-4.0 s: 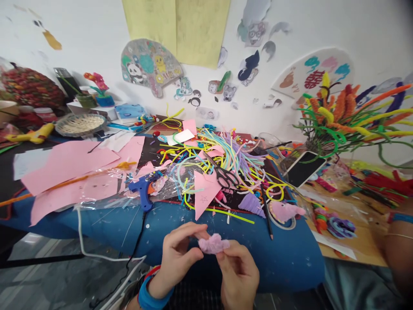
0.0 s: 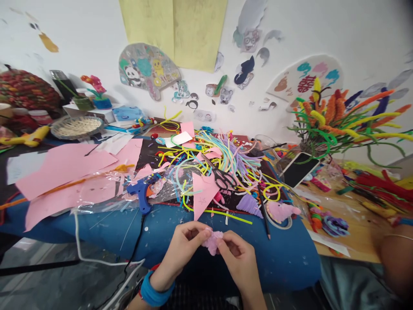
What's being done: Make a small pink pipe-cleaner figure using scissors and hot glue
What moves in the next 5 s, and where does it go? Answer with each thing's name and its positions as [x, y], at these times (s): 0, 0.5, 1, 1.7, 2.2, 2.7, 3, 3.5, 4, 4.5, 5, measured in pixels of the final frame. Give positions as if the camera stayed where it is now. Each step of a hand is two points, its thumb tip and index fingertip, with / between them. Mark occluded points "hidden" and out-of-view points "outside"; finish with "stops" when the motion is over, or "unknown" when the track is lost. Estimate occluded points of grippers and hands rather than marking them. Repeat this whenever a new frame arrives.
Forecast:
pink pipe-cleaner star: [212, 241] [211, 222] [211, 194] [207, 183] [204, 187] [226, 242] [233, 286] [218, 251] [221, 261] [222, 261] [227, 249]
mint green pipe cleaner: hidden hidden hidden hidden [260, 104] [240, 173] [222, 238] [237, 263] [224, 264] [224, 258] [227, 256]
left hand: [211, 231]/[211, 234] [212, 217]/[207, 219] [212, 189]/[206, 193] [208, 176]/[202, 181] [205, 179]/[205, 186] [232, 227]/[229, 235] [240, 273]/[238, 278] [219, 248]/[213, 249] [221, 261]/[217, 253] [224, 252]/[225, 255] [223, 244]/[223, 244]
right hand: [217, 239]/[216, 249] [254, 211]/[245, 227] [238, 161]/[238, 165] [235, 145]/[236, 145] [262, 116]/[259, 108] unknown

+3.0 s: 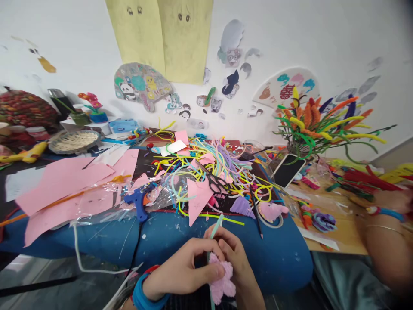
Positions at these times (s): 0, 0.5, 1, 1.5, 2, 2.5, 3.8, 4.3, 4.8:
pink pipe-cleaner star: [221, 279] [209, 250] [212, 258] [214, 259] [218, 248] [222, 253] [220, 256] [215, 254] [212, 258]
mint green pipe cleaner: [212, 237] [227, 259] [215, 261] [216, 256] [219, 254] [224, 253] outside [214, 257] [212, 262]
left hand: [227, 267]/[226, 272] [209, 247]/[205, 248] [211, 257]/[209, 252] [214, 249]/[216, 253] [214, 243]/[214, 243] [214, 249]/[215, 253] [214, 254]/[222, 247] [216, 247]/[215, 254] [212, 247]/[208, 258]
right hand: [218, 238]/[209, 241] [227, 263]/[228, 272] [219, 265]/[217, 258] [217, 263]/[214, 266] [219, 255]/[215, 261] [225, 258]/[217, 267] [216, 260]/[211, 258] [213, 261]/[211, 260] [212, 269]/[208, 270]

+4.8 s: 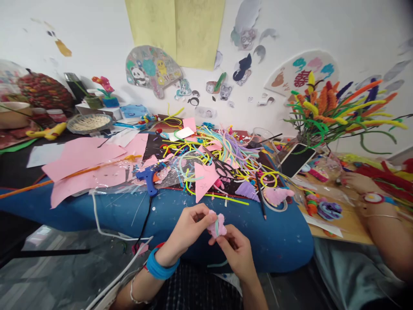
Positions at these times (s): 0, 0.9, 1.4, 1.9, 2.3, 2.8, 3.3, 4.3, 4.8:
pink pipe-cleaner star: [217, 226] [215, 243] [212, 241] [217, 220] [215, 220] [209, 245] [207, 238] [215, 219] [215, 223]
mint green pipe cleaner: [217, 229] [216, 245] [213, 243] [219, 221] [216, 222] [211, 246] [210, 237] [217, 219] [216, 225]
left hand: [218, 214]/[213, 225] [219, 234]/[218, 243] [216, 234]/[215, 244] [217, 216]/[220, 221] [215, 212]/[215, 220] [214, 235]/[213, 245] [208, 230]/[206, 242] [213, 211]/[214, 216] [212, 219]/[212, 221]
right hand: [216, 236]/[213, 237] [217, 235]/[217, 241] [218, 230]/[218, 237] [223, 230]/[217, 226] [218, 230]/[218, 236] [217, 237]/[216, 242] [216, 232]/[214, 238] [218, 223]/[218, 222] [218, 227]/[217, 226]

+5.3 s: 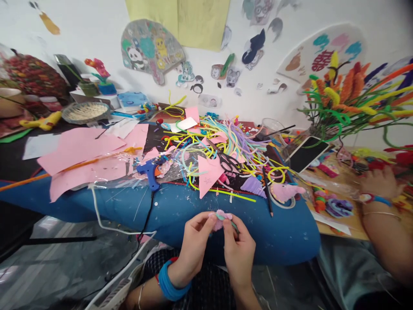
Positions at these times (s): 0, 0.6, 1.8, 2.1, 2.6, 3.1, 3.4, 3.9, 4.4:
pink pipe-cleaner star: [221, 220] [218, 218] [214, 240] [214, 230] [218, 215] [216, 216] [215, 215] [215, 218] [215, 231]
mint green pipe cleaner: [221, 218] [220, 217] [215, 242] [217, 231] [219, 215] [220, 218] [219, 218] [218, 221] [219, 230]
left hand: [217, 215]/[219, 217] [218, 212]/[220, 215] [215, 235]/[213, 246] [213, 226]/[211, 239] [219, 212]/[221, 218] [218, 214]/[217, 211] [217, 212]/[218, 211] [215, 212]/[216, 220] [217, 231]/[218, 226]
right hand: [225, 219]/[222, 216] [221, 216]/[218, 217] [218, 230]/[216, 235] [217, 224]/[215, 234] [221, 224]/[223, 228] [221, 220]/[220, 224] [220, 220]/[220, 223] [221, 224]/[217, 224] [222, 226]/[222, 238]

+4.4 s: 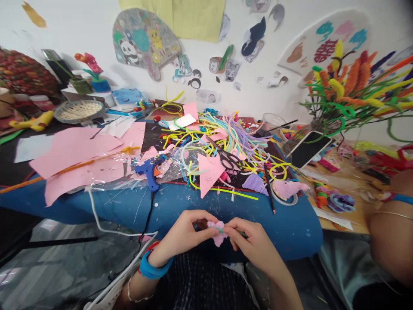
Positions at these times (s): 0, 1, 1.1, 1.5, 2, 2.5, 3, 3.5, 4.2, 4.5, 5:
pink pipe-cleaner star: [217, 232] [200, 195] [202, 186] [212, 173] [204, 158] [213, 160] [217, 163] [217, 163] [216, 162] [209, 168] [185, 180]
mint green pipe cleaner: [221, 231] [208, 189] [210, 181] [219, 168] [208, 153] [223, 157] [229, 157] [230, 158] [216, 161] [210, 167] [185, 178]
black-handled scissors: [223, 156] [223, 156] [223, 156] [222, 154] [241, 170] [237, 186] [237, 183] [236, 183] [234, 177] [229, 174] [229, 174]
left hand: [219, 232]/[221, 227] [198, 191]/[203, 187] [200, 183]/[205, 178] [210, 172]/[210, 168] [201, 156]/[200, 156] [211, 157]/[213, 155] [216, 160]/[218, 158] [217, 159]/[219, 160] [215, 161]/[212, 160] [209, 169]/[209, 166] [183, 178]/[181, 177]
right hand: [224, 227]/[225, 239] [237, 173]/[235, 172] [243, 170]/[243, 166] [228, 160]/[231, 162] [247, 189]/[244, 178] [244, 195]/[248, 183] [254, 193]/[250, 185] [254, 193]/[251, 189] [248, 184]/[251, 173] [218, 168]/[214, 163] [187, 175]/[186, 177]

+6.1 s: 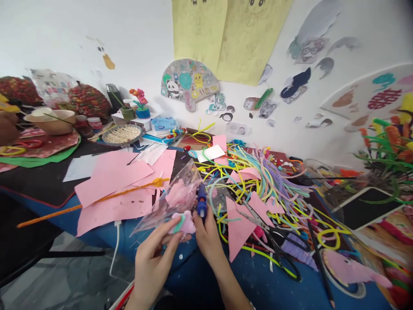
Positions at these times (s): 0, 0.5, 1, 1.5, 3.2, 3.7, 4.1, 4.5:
pink pipe-cleaner star: [183, 224] [165, 200] [190, 221] [193, 225] [193, 229] [195, 232] [210, 235] [216, 238]
mint green pipe cleaner: [179, 225] [162, 200] [187, 222] [190, 230] [190, 234] [194, 236] [209, 238] [214, 240]
blue hot glue gun: [201, 201] [212, 213] [231, 239] [230, 245] [236, 233] [180, 203] stops
left hand: [178, 234]/[175, 218] [166, 205]/[162, 195] [185, 231]/[185, 220] [184, 237]/[188, 227] [184, 241]/[187, 232] [187, 240]/[180, 218] [205, 241]/[209, 230] [211, 243]/[217, 234]
right hand: [198, 214]/[198, 204] [205, 219]/[200, 210] [246, 254]/[216, 250] [241, 261]/[212, 264] [240, 252]/[216, 244] [207, 210]/[204, 204] [218, 236]/[216, 228] [224, 236]/[222, 233]

